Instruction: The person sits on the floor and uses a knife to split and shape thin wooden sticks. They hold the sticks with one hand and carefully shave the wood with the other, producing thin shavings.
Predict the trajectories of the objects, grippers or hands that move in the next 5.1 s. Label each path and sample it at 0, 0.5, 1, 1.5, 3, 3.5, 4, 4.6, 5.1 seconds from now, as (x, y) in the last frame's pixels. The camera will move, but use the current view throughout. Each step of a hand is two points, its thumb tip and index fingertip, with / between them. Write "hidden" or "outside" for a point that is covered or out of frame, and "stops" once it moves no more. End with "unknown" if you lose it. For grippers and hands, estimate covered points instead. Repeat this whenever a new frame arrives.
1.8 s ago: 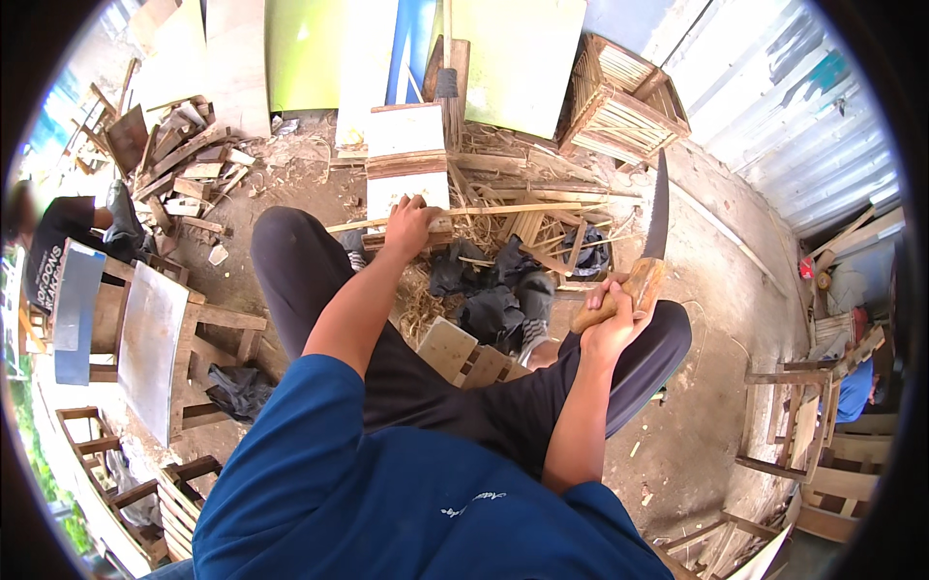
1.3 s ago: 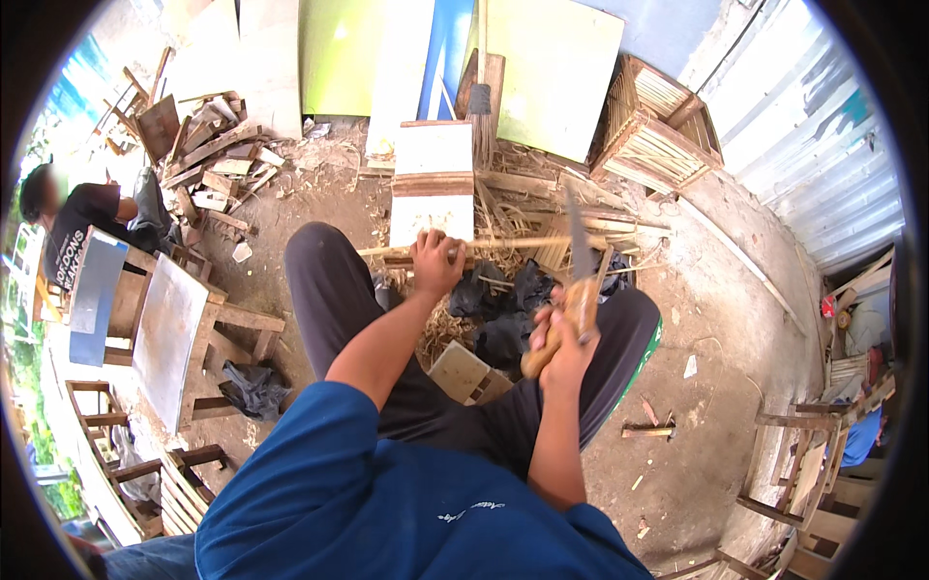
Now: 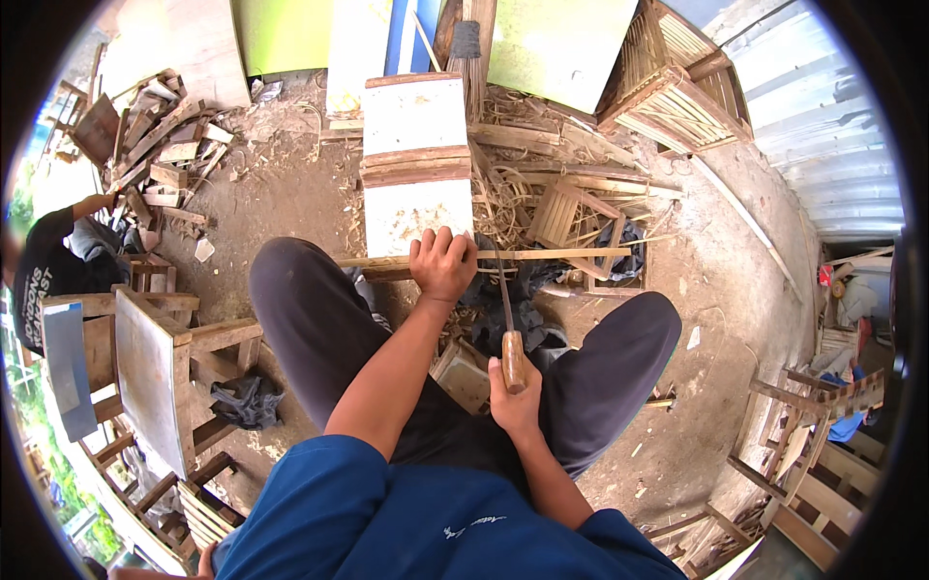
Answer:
wooden-handled hand saw: (511, 331) (510, 334) (508, 296) (517, 351) (520, 340) (522, 345) (522, 348) (525, 248) (516, 349)
right hand: (492, 355)/(495, 362) (493, 361)/(497, 370) (489, 328)/(493, 334) (497, 382)/(502, 384) (498, 370)/(502, 375) (504, 374)/(509, 387) (498, 383)/(505, 390) (502, 282)/(507, 297) (496, 382)/(500, 378)

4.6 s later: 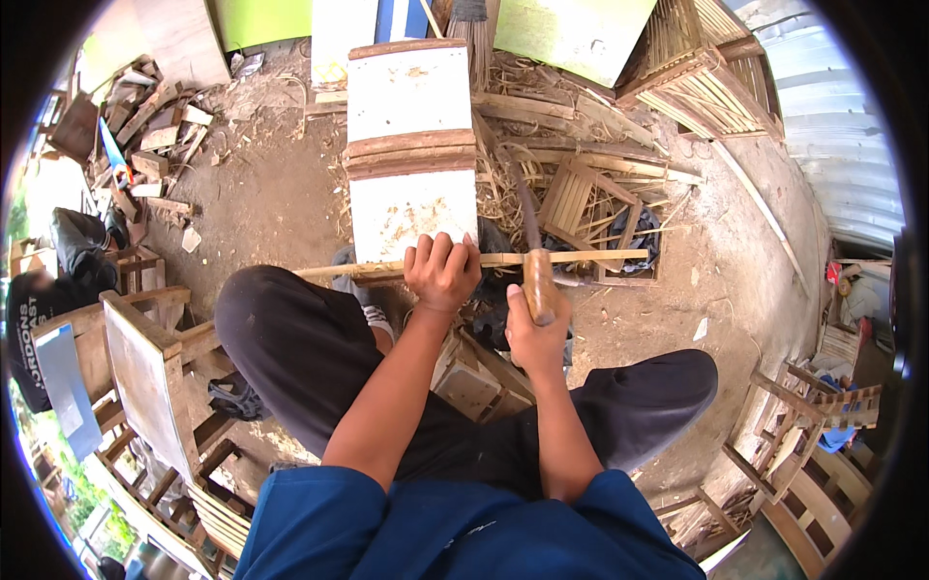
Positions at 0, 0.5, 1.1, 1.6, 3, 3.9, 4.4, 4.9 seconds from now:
wooden-handled hand saw: (536, 249) (521, 356) (519, 356) (511, 328) (514, 372) (516, 369) (529, 345) (532, 335)
right hand: (508, 288)/(513, 304) (499, 392)/(502, 387) (494, 381)/(500, 376) (492, 374)/(498, 369) (491, 371)/(499, 381) (493, 372)/(497, 378) (507, 377)/(511, 384) (514, 367)/(516, 349)

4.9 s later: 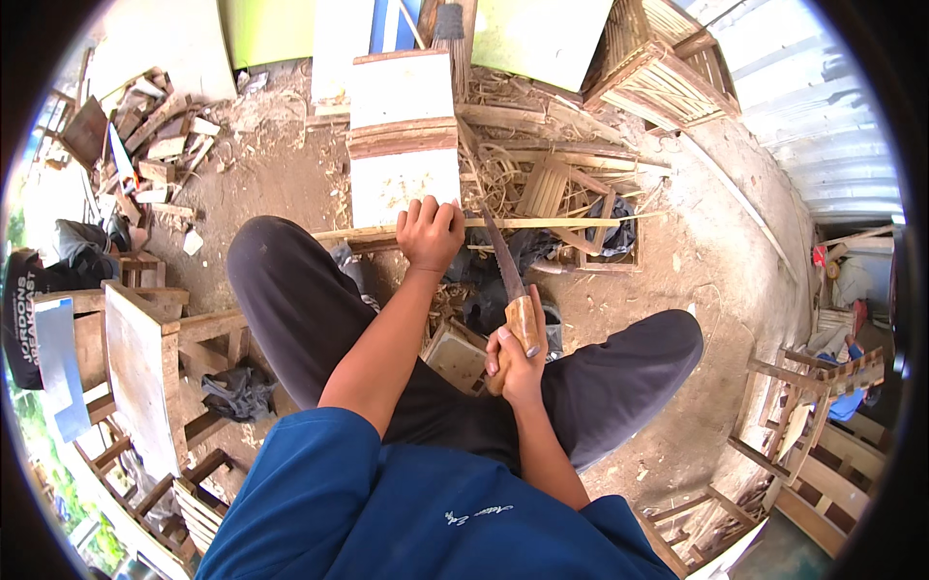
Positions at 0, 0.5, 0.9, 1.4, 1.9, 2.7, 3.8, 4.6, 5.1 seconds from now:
wooden-handled hand saw: (517, 299) (519, 293) (501, 294) (500, 307) (495, 282) (503, 306) (497, 294) (502, 317) (495, 291)
left hand: (455, 202)/(446, 222) (465, 206)/(450, 220) (466, 202)/(455, 218) (458, 205)/(452, 221) (468, 233)/(454, 222) (469, 225)/(455, 224) stops
right hand: (501, 330)/(503, 315) (519, 316)/(507, 328) (511, 323)/(505, 288) (504, 317)/(501, 293) (500, 297)/(497, 272) (501, 318)/(499, 294) (504, 317)/(500, 291) (497, 321)/(496, 299) (499, 312)/(496, 288)

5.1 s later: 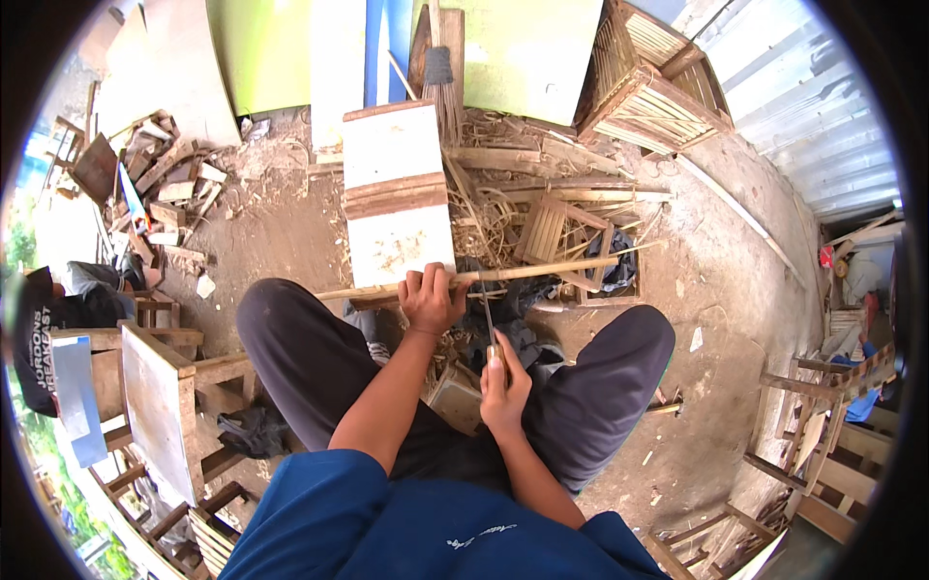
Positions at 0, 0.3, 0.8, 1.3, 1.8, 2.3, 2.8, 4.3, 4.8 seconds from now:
wooden-handled hand saw: (492, 339) (493, 304) (517, 299) (631, 303) (649, 305) (587, 258) (558, 214) (632, 237) (651, 240)
long thin bamboo strip: (470, 277) (468, 267) (497, 220) (512, 237) (512, 237) (512, 237) (512, 237) (454, 265) (460, 271)
left hand: (468, 275)/(448, 277) (465, 267)/(446, 268) (467, 234)/(451, 222) (443, 205)/(419, 186) (396, 323)/(399, 318) (370, 369)/(377, 381) (333, 400)/(350, 408) (244, 337)/(258, 330) (234, 341)/(249, 326)
right hand: (496, 359)/(493, 336) (494, 316)/(490, 297) (510, 339)/(526, 282) (627, 345)/(637, 286) (657, 334)/(656, 294) (573, 258)/(582, 247) (544, 229)/(546, 222) (608, 265)/(642, 234) (623, 260)/(656, 235)

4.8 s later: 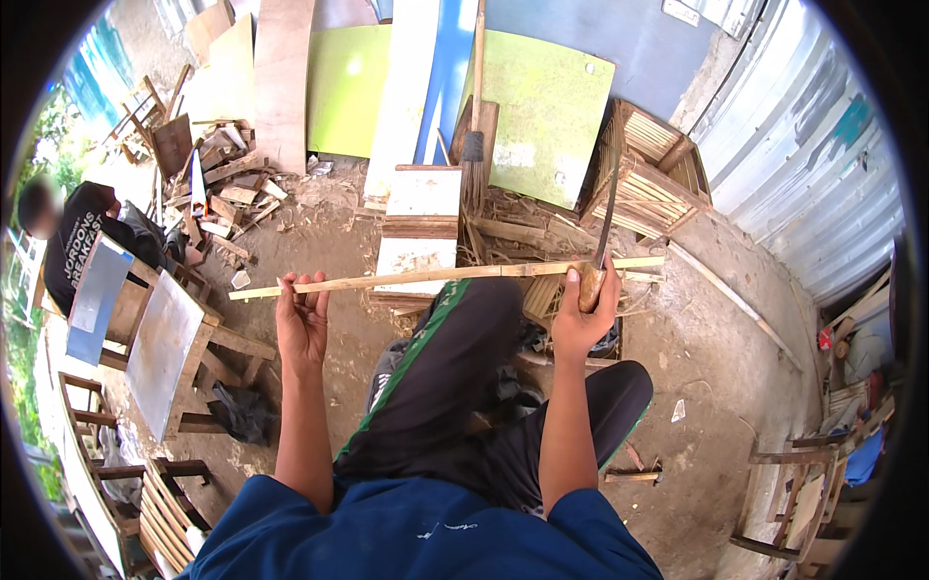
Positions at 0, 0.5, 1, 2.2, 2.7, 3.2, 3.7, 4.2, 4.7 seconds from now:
wooden-handled hand saw: (597, 258) (609, 250) (601, 247) (495, 343) (482, 344) (480, 340) (472, 351) (470, 342) (472, 327)
long thin bamboo strip: (456, 273) (462, 265) (470, 258) (438, 291) (457, 296) (459, 300) (463, 306) stops
left hand: (277, 282)/(293, 276) (299, 272)/(319, 300) (440, 268)/(434, 259) (445, 295)/(448, 284) (453, 296)/(447, 292) (458, 283)/(449, 291) (452, 283)/(445, 296) stops
right hand: (575, 272)/(601, 255) (584, 261)/(604, 248) (580, 253)/(590, 244) (492, 353)/(493, 344) (480, 364)/(488, 341) (477, 358)/(481, 346) (471, 364)/(474, 349) (471, 356)/(472, 342) (460, 348)/(478, 328)

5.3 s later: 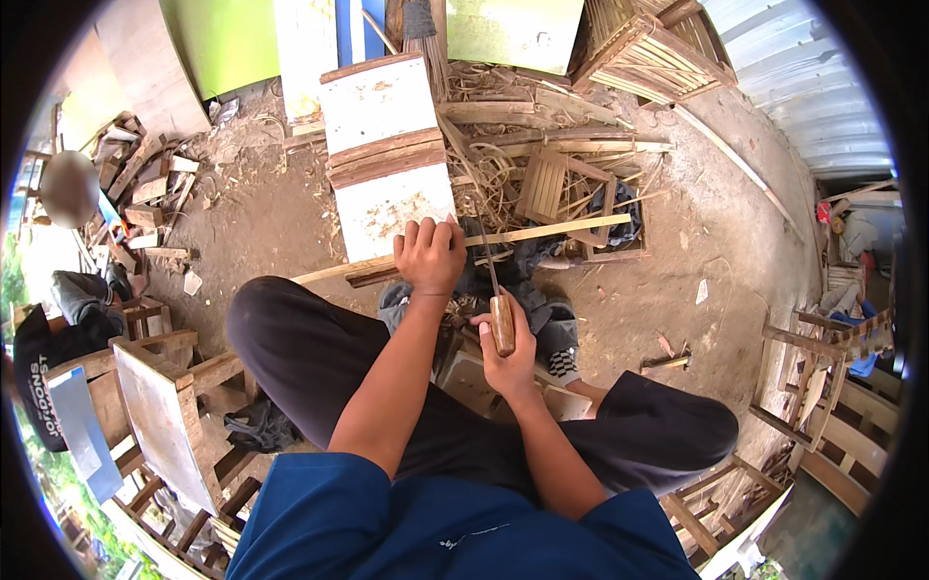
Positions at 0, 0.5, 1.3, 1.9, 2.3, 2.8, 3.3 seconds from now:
wooden-handled hand saw: (496, 293) (512, 322) (520, 357) (508, 287) (510, 320) (513, 343) (525, 321)
long thin bamboo strip: (467, 242) (465, 245) (462, 248) (458, 246) (460, 244) (457, 245) (444, 253)
right hand: (484, 325)/(501, 290) (498, 354)/(515, 317) (505, 390)/(520, 351) (502, 325)/(508, 293) (492, 337)/(510, 298) (499, 376)/(515, 338) (510, 357)/(521, 325)

